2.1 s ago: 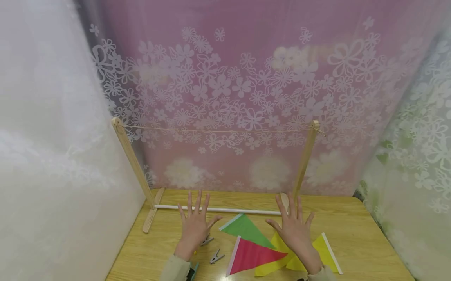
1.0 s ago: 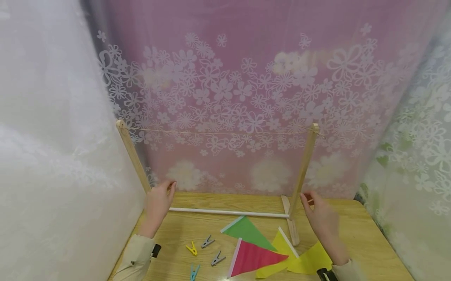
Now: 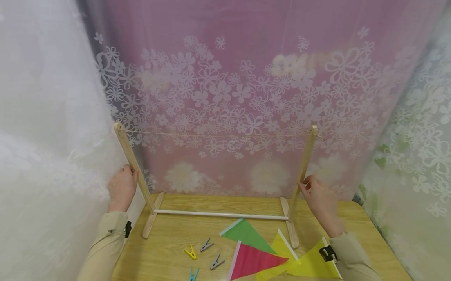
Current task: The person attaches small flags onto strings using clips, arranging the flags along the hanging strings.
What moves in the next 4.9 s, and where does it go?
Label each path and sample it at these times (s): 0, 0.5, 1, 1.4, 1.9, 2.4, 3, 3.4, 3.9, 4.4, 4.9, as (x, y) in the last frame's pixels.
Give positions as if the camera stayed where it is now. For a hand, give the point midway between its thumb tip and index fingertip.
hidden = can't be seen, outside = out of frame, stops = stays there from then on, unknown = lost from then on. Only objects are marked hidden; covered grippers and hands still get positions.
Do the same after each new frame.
wooden rack with string: (221, 215) (221, 214) (222, 214) (224, 213) (227, 214) (231, 215) (234, 215) (238, 214) (240, 216) (243, 218) (249, 216)
left hand: (140, 172) (141, 173) (142, 174) (145, 174) (148, 174) (151, 174) (154, 175) (158, 174) (162, 175) (165, 176) (172, 176)
right hand: (306, 184) (304, 184) (306, 184) (309, 184) (312, 183) (317, 183) (321, 184) (325, 183) (330, 185) (336, 189) (341, 186)

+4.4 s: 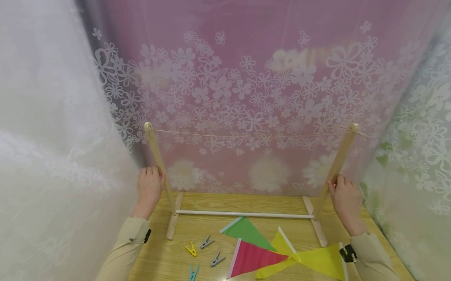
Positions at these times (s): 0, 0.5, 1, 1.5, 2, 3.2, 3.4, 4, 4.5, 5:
wooden rack with string: (245, 214) (251, 211) (255, 211) stops
left hand: (166, 173) (173, 173) (179, 172) (180, 172) (178, 176) (186, 213) (189, 218) (195, 233) (198, 240) (203, 242)
right hand: (336, 183) (341, 180) (346, 179) (347, 179) (346, 182) (290, 203) (282, 207) (261, 223) (247, 234) (245, 237)

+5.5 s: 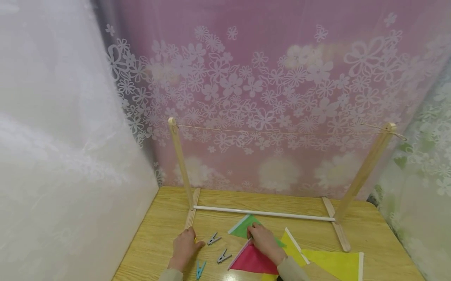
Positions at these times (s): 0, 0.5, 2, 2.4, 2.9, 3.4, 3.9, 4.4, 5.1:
red triangular flag: (254, 261) (248, 248) (244, 223) (242, 216) (237, 207) (230, 195) (227, 189) (219, 177) (212, 163)
yellow clothespin: (198, 241) (197, 239) (202, 218) (202, 208) (195, 193) (186, 168) (182, 151) (177, 131) (187, 109)
left hand: (205, 240) (205, 237) (207, 206) (205, 196) (199, 182) (191, 159) (187, 141) (180, 121) (192, 100)
right hand: (254, 238) (261, 231) (257, 206) (257, 200) (255, 193) (251, 182) (248, 174) (239, 161) (231, 146)

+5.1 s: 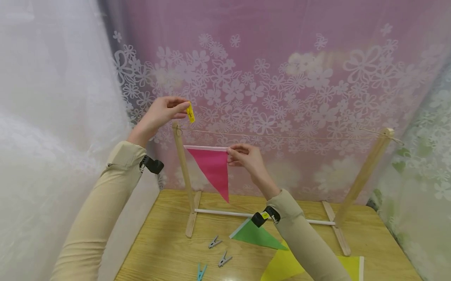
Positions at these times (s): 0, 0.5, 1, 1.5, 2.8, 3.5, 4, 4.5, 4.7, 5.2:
red triangular flag: (214, 166) (211, 160) (211, 160) (209, 157) stops
yellow clothespin: (190, 113) (198, 119) (198, 122) (199, 127) (201, 131) stops
left hand: (195, 104) (203, 110) (203, 113) (205, 119) (207, 123) (207, 125) (209, 126) (210, 125) (208, 121) (193, 116)
right hand: (233, 150) (231, 144) (231, 144) (229, 141) (229, 136) (227, 141) (230, 140) (232, 142) (232, 144) (239, 153)

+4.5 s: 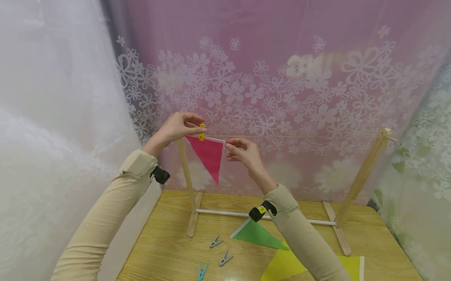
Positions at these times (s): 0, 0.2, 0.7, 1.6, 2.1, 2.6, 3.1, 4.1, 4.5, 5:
green triangular flag: (254, 234) (254, 234) (254, 234) (254, 234) (254, 234) (254, 234) (253, 230) (252, 238) (251, 239) (252, 243)
left hand: (209, 126) (207, 122) (192, 117) (197, 179) (209, 206) (222, 226) (227, 233) stops
right hand: (231, 143) (232, 145) (239, 153) (260, 183) (265, 206) (266, 225) (263, 238) (259, 230) (257, 221) (260, 228)

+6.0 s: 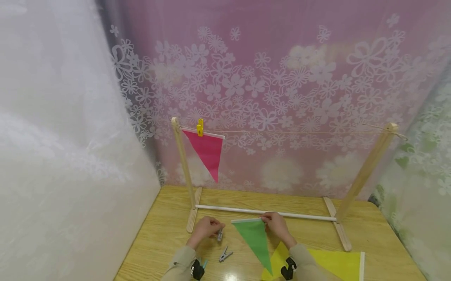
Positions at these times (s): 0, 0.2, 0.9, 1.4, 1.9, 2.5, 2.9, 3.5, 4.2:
green triangular flag: (256, 238) (256, 238) (256, 231) (257, 222) (259, 217) (258, 210) (259, 202) (261, 185) (258, 171)
gray clothespin: (220, 235) (221, 233) (226, 224) (226, 218) (227, 210) (230, 199) (233, 190) (235, 169) (236, 144)
left hand: (228, 225) (228, 224) (232, 215) (231, 209) (232, 200) (236, 189) (240, 180) (241, 159) (242, 134)
right hand: (265, 217) (267, 217) (268, 212) (271, 206) (274, 201) (275, 196) (276, 189) (279, 171) (278, 154)

